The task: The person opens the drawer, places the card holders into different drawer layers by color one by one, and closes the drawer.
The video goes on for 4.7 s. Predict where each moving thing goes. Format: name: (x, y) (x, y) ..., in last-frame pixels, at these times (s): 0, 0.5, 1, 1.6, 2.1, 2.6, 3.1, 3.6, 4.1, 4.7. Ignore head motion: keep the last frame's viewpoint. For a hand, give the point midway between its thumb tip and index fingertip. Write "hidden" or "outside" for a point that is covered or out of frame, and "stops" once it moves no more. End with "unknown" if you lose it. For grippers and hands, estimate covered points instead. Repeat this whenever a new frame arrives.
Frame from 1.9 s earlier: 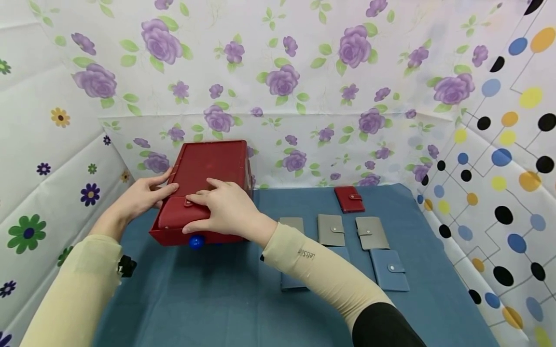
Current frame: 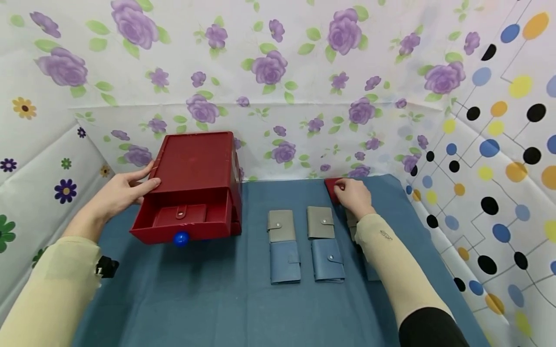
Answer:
right hand: (331, 183) (340, 186) (335, 188) (333, 195) stops

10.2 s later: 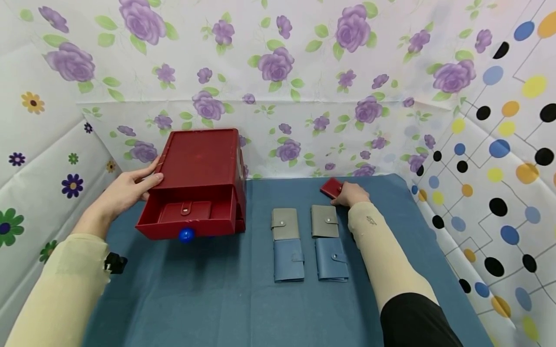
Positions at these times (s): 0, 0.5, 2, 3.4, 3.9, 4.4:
red card holder: (334, 189) (333, 189) (335, 188) (314, 179) (304, 180) (295, 184)
right hand: (333, 196) (333, 197) (334, 193) (312, 180) (300, 181) (292, 185)

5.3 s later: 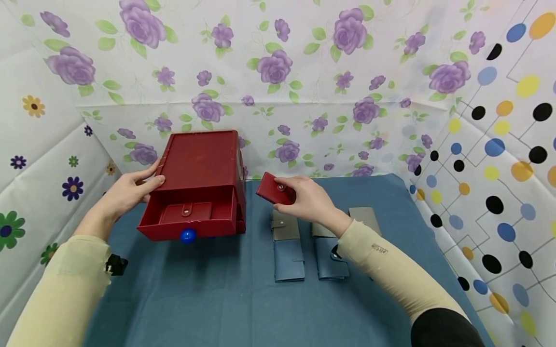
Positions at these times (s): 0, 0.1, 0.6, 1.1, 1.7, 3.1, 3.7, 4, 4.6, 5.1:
red card holder: (275, 190) (274, 191) (260, 190) (251, 185) (232, 184) (200, 197) (203, 201) (207, 212) stops
right hand: (272, 192) (269, 193) (258, 193) (248, 188) (230, 189) (199, 202) (202, 206) (207, 211) (211, 212) (223, 196)

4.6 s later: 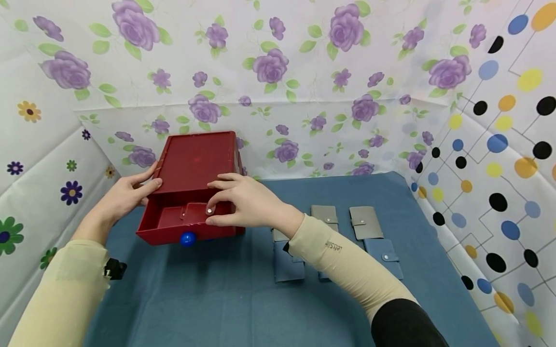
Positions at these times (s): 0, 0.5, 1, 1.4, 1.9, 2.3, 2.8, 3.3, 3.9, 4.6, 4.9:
red drawer with blue knob: (189, 227) (189, 227) (189, 227) (189, 227) (189, 227) (189, 227) (189, 227) (189, 227) (189, 227) (189, 214) (190, 207)
right hand: (208, 214) (220, 198) (238, 190) (238, 213) (228, 240) (213, 251) (191, 254) (187, 243) (186, 239) (188, 226) (189, 218)

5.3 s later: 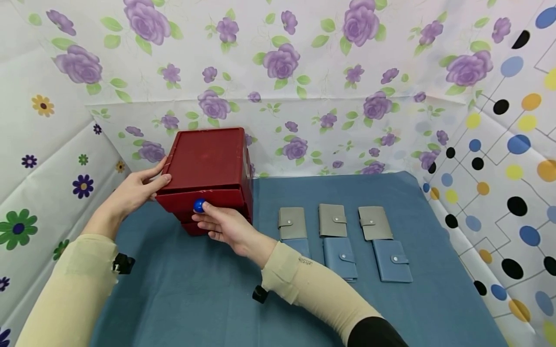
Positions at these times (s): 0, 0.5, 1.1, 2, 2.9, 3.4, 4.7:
right hand: (198, 208) (199, 203) (200, 201) (211, 226) (208, 221) (206, 219) (208, 214)

